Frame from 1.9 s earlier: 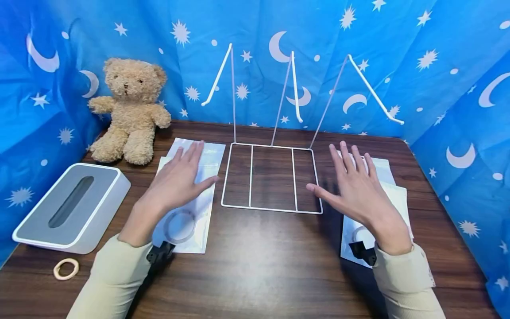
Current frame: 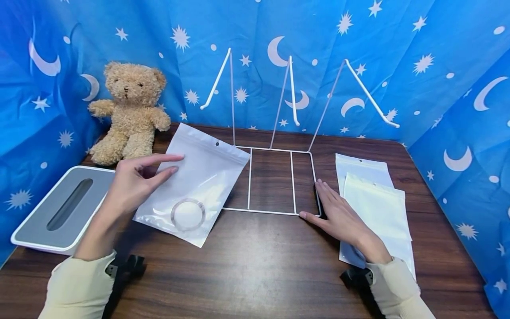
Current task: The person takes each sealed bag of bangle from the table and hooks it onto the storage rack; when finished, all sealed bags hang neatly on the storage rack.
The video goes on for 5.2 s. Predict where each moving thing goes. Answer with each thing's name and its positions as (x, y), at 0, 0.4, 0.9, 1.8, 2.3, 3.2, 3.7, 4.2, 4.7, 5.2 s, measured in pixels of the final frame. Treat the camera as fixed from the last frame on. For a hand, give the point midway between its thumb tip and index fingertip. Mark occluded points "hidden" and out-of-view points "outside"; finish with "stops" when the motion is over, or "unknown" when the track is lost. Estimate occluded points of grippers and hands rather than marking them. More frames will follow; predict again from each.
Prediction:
frosted sealed bag with brown bangle: (194, 184) (193, 171) (196, 156) (220, 123) (228, 104) (228, 98) stops
frosted sealed bag with brown bangle: (203, 182) (203, 182) (203, 182) (203, 182) (203, 182) (203, 182) (203, 182) (203, 182) (195, 180) (192, 180)
left hand: (181, 164) (169, 156) (162, 145) (195, 108) (206, 88) (201, 108) (216, 162) (179, 169) (181, 173) (180, 164)

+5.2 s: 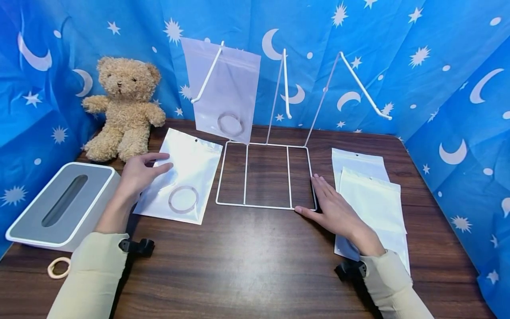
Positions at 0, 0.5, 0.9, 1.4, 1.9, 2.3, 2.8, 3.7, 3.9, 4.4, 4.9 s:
frosted sealed bag with brown bangle: (182, 175) (182, 171) (197, 179) (251, 172) (270, 160) (265, 151) (271, 117) (271, 98) stops
left hand: (175, 160) (174, 156) (193, 156) (218, 156) (234, 147) (235, 136) (248, 102) (252, 117) (240, 139) (233, 180) (235, 182)

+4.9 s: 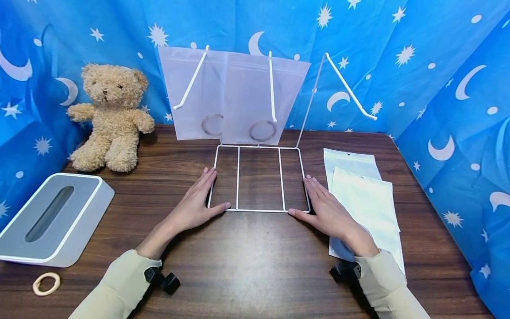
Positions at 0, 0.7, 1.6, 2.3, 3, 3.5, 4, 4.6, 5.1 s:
frosted sealed bag with brown bangle: (366, 214) (366, 214) (366, 214) (363, 212) (369, 184) (371, 168) (359, 164) (339, 138) (331, 108)

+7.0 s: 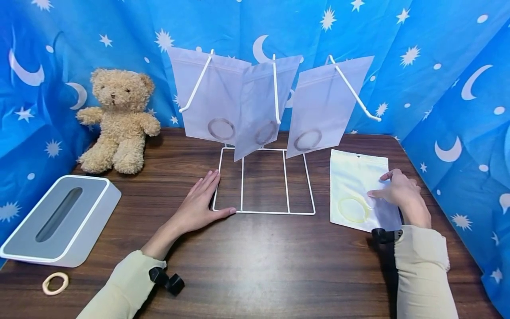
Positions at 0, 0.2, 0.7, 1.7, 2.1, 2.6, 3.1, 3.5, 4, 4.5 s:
frosted sealed bag with yellow bangle: (363, 190) (361, 189) (367, 182) hidden (365, 175) (297, 170) (291, 167) (292, 163) (282, 135) hidden
right hand: (380, 188) (378, 186) (378, 168) (407, 167) (384, 171) (322, 161) (313, 158) (315, 157) (306, 138) unknown

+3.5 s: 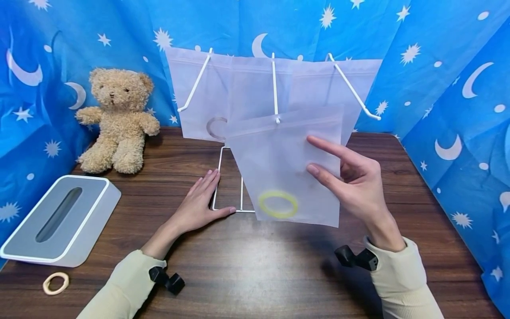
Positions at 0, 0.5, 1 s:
frosted sealed bag with yellow bangle: (290, 163) (281, 135) hidden
right hand: (314, 157) (305, 137) unknown

